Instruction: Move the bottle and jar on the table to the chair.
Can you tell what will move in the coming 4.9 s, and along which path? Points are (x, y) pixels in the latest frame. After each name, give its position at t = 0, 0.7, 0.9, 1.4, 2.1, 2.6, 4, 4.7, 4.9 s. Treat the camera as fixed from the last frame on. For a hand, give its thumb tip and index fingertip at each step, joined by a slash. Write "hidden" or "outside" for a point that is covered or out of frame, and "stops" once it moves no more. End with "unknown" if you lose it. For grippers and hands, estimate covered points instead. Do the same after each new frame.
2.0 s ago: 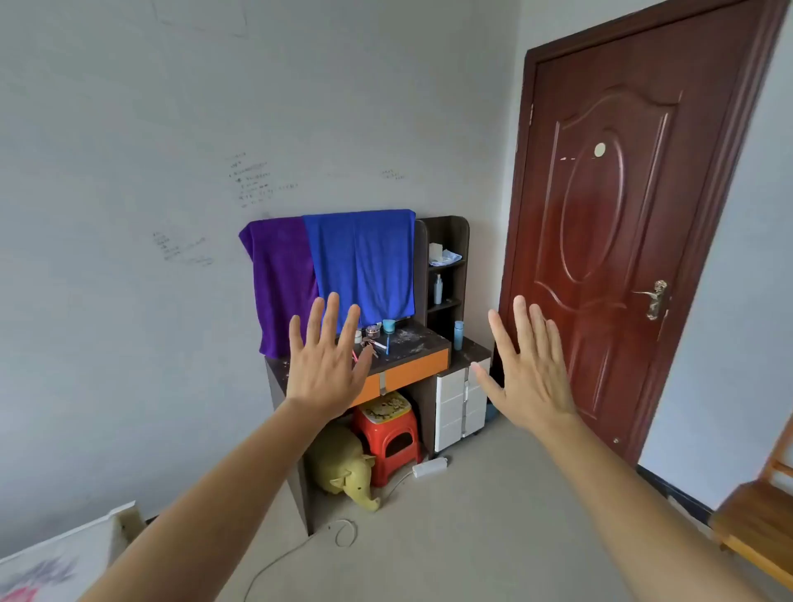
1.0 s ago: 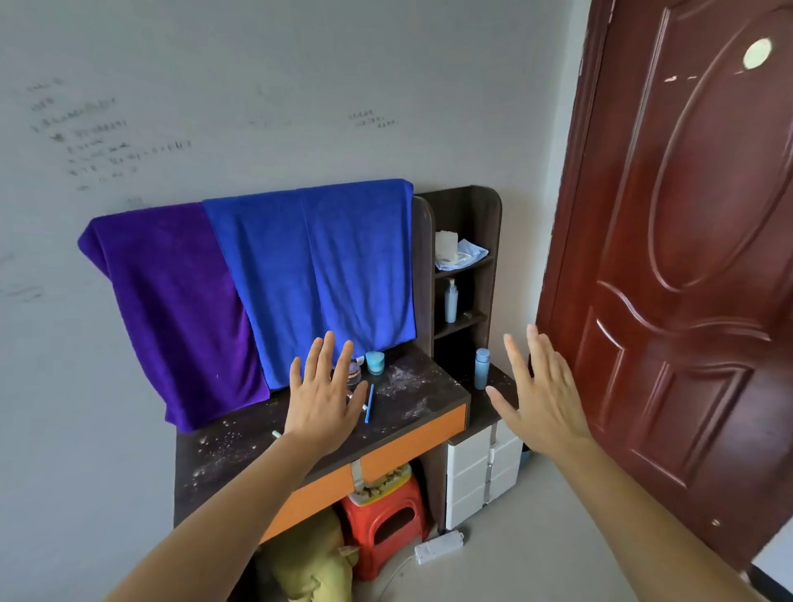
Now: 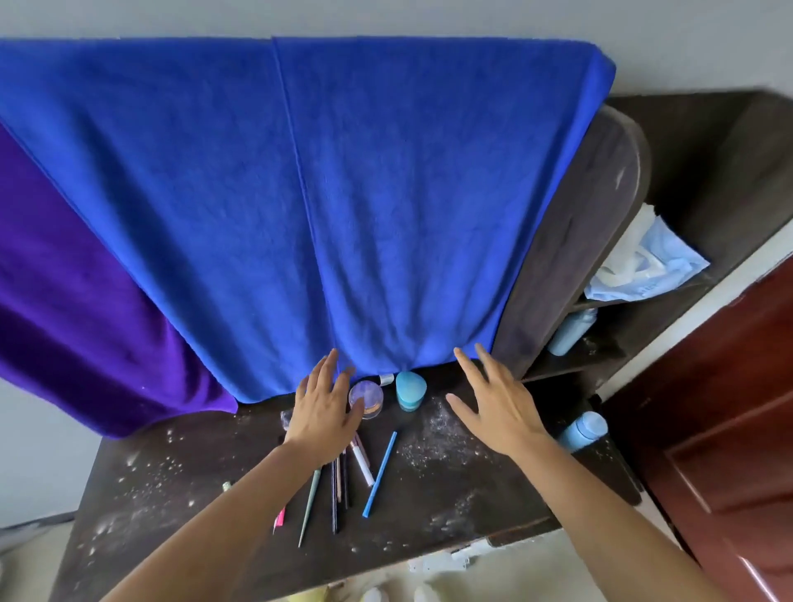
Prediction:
round rose-gold powder jar: (367, 398) (373, 393) (371, 395) (407, 365) outside hidden outside outside outside
teal egg-shaped jar: (410, 390) (410, 387) (411, 387) (502, 373) outside hidden outside hidden hidden
left hand: (360, 401)/(350, 372) (381, 403)/(363, 379) (380, 408)/(368, 381) (418, 381)/(407, 343) outside unknown
right hand: (450, 394)/(464, 347) (401, 407)/(415, 368) (399, 405)/(415, 372) (477, 388)/(509, 357) outside unknown

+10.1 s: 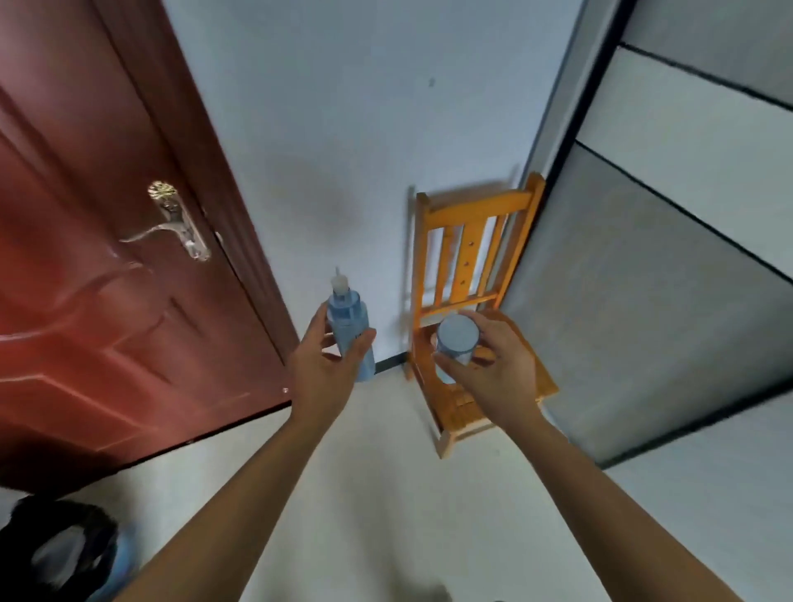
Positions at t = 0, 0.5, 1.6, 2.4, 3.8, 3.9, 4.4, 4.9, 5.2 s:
blue bottle with flat cap: (455, 345) (531, 294) (510, 315) (492, 317) stops
blue pump bottle: (351, 329) (456, 265) (466, 310) (462, 324) stops
left hand: (373, 329)/(346, 299) (476, 261)/(451, 244) (479, 305)/(463, 302) (479, 306)/(456, 300) unknown
right hand: (436, 356)/(460, 317) (525, 283)/(541, 261) (509, 304)/(515, 293) (504, 302)/(512, 285) unknown

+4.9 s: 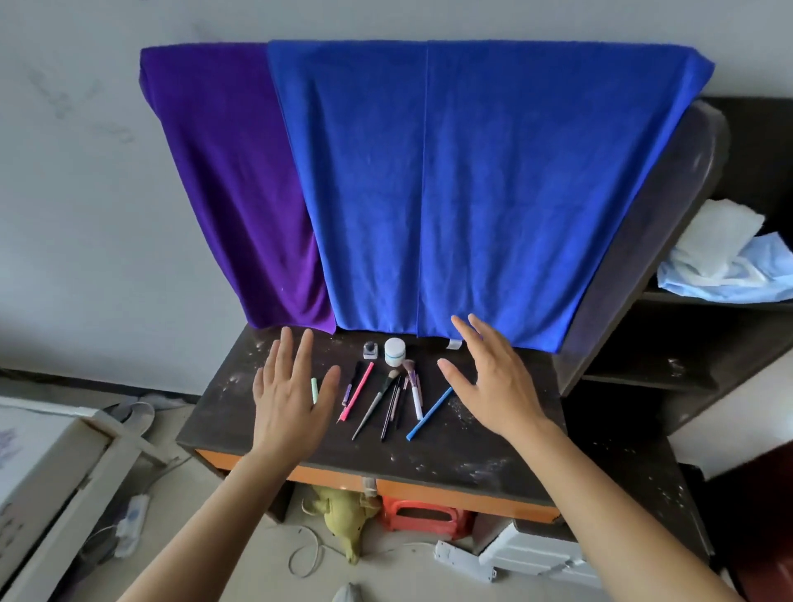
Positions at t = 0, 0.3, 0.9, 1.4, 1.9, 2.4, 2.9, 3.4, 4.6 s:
small clear pot with black lid: (370, 351) (370, 351) (370, 351) (366, 344) (386, 266) (641, 446) hidden hidden hidden
small white cream jar: (394, 351) (394, 351) (394, 351) (398, 343) (458, 291) outside hidden hidden hidden
left hand: (332, 368)/(305, 331) (330, 320)/(315, 291) (369, 351)/(361, 331) (372, 346)/(369, 337) (391, 279)/(392, 258) (642, 471)/(669, 441) unknown
right hand: (444, 361)/(458, 317) (405, 330)/(418, 299) (389, 356)/(402, 329) (386, 353)/(401, 333) (439, 300)/(467, 279) outside unknown

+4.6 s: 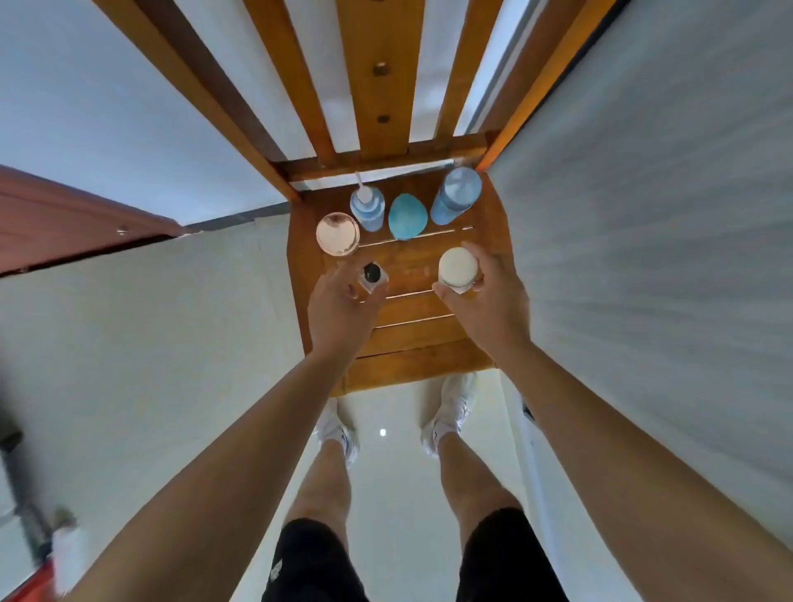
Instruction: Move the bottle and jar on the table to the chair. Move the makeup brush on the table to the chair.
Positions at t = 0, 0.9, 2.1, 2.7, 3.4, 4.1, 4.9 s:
small white cream jar: (458, 269) (437, 257) stops
left hand: (387, 273)/(372, 255) (311, 263)/(284, 232) unknown
right hand: (431, 281)/(466, 238) (405, 265)/(440, 211) unknown

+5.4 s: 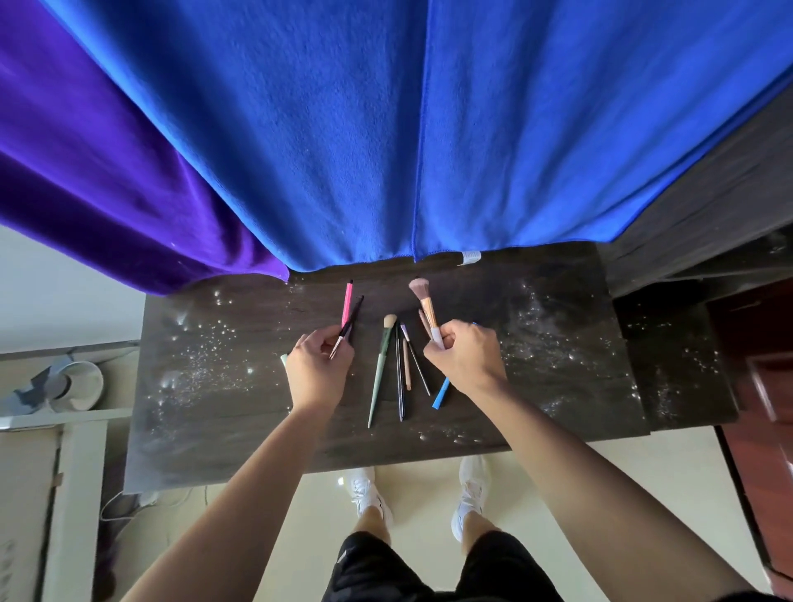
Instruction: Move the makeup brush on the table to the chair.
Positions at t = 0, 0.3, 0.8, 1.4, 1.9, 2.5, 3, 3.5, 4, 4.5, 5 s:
thin pink and black makeup brushes: (347, 318) (371, 273) (487, 252) outside hidden hidden outside outside outside outside outside
large powder brush with slim brush: (428, 312) (470, 268) (599, 298) outside hidden hidden outside outside outside outside outside
left hand: (347, 342)/(348, 331) (369, 300)/(375, 285) (469, 284)/(478, 266) outside unknown
right hand: (433, 345)/(434, 343) (469, 308)/(473, 308) (572, 347)/(576, 350) outside unknown

